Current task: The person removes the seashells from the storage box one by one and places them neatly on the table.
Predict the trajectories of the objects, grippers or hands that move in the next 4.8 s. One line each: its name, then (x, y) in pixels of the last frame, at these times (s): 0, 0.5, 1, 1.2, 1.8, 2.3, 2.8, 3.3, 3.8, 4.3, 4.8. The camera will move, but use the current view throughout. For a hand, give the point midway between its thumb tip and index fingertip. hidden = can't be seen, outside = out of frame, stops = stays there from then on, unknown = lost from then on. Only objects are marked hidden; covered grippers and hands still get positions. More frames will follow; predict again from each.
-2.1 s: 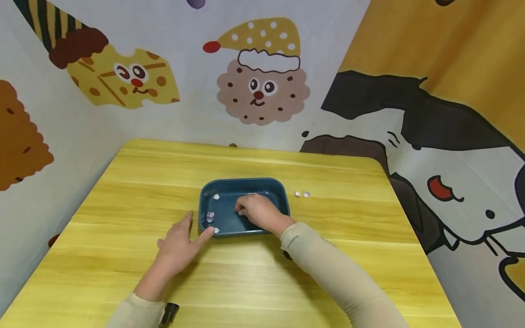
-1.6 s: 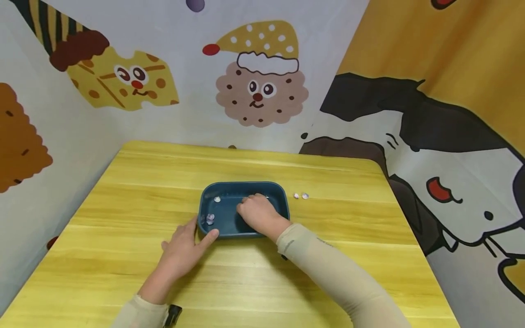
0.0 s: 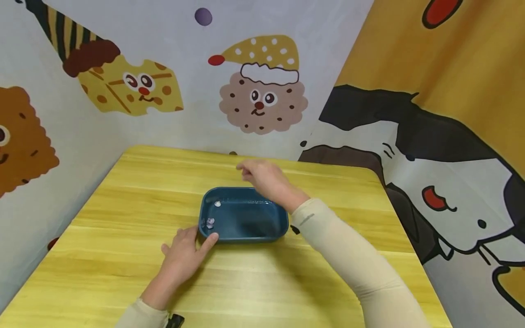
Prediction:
small white seashell: (217, 204) (217, 204) (217, 204) (217, 204) (217, 204) (217, 204) (217, 204) (217, 204) (217, 204) (217, 204) (259, 188)
right hand: (241, 173) (262, 138) (261, 144) (262, 145) (265, 149) (263, 148) (269, 153) (283, 188) (285, 196) (218, 199) (220, 206)

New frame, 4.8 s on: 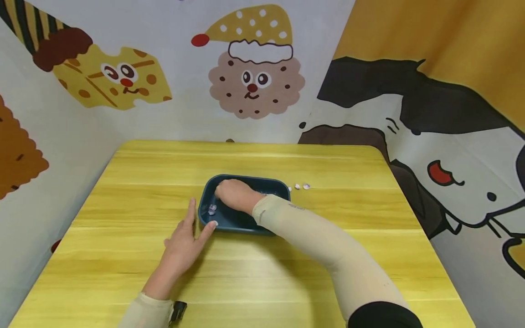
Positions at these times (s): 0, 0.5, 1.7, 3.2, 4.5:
small white seashell: (258, 176) (307, 155) (315, 188) stops
small purple seashell: (212, 208) (212, 208) hidden (325, 168) (325, 183)
right hand: (218, 199) (303, 159) (204, 210) (325, 169) (318, 168)

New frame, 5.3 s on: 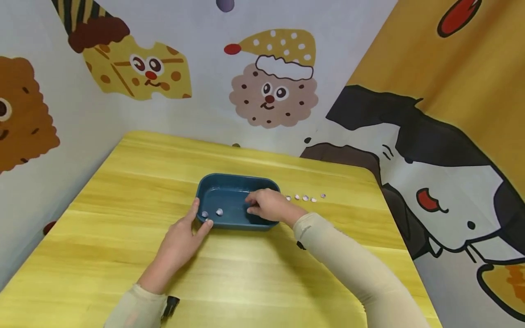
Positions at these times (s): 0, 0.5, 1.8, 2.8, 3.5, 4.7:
small white and purple seashell: (219, 211) (219, 211) (305, 175) (288, 198) hidden (282, 195)
left hand: (203, 211) (205, 210) (210, 209) (208, 209) (192, 208) (194, 208)
right hand: (246, 207) (232, 206) (304, 177) (293, 203) (273, 195) (204, 221)

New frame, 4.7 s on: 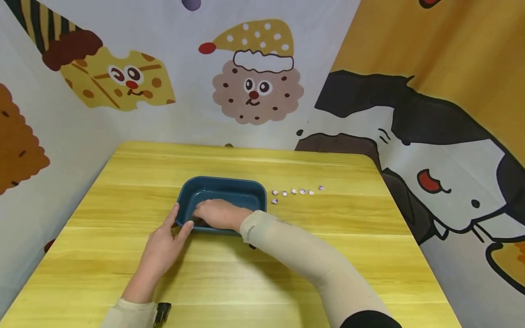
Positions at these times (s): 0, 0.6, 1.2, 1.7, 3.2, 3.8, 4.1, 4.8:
small dark purple seashell: hidden (214, 215) (222, 197) hidden hidden hidden hidden hidden
right hand: (198, 225) (213, 218) (220, 199) (261, 174) (274, 200) (268, 201) (268, 202) (241, 192)

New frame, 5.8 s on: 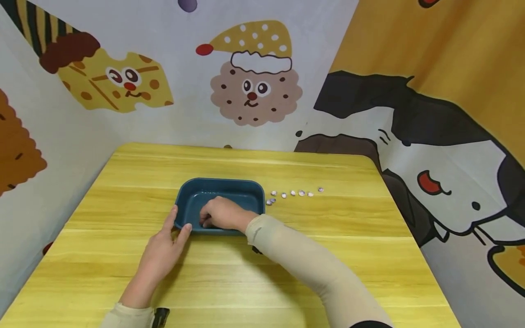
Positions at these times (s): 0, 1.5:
small round white seashell: (203, 223) (298, 195)
right hand: (202, 225) (300, 197)

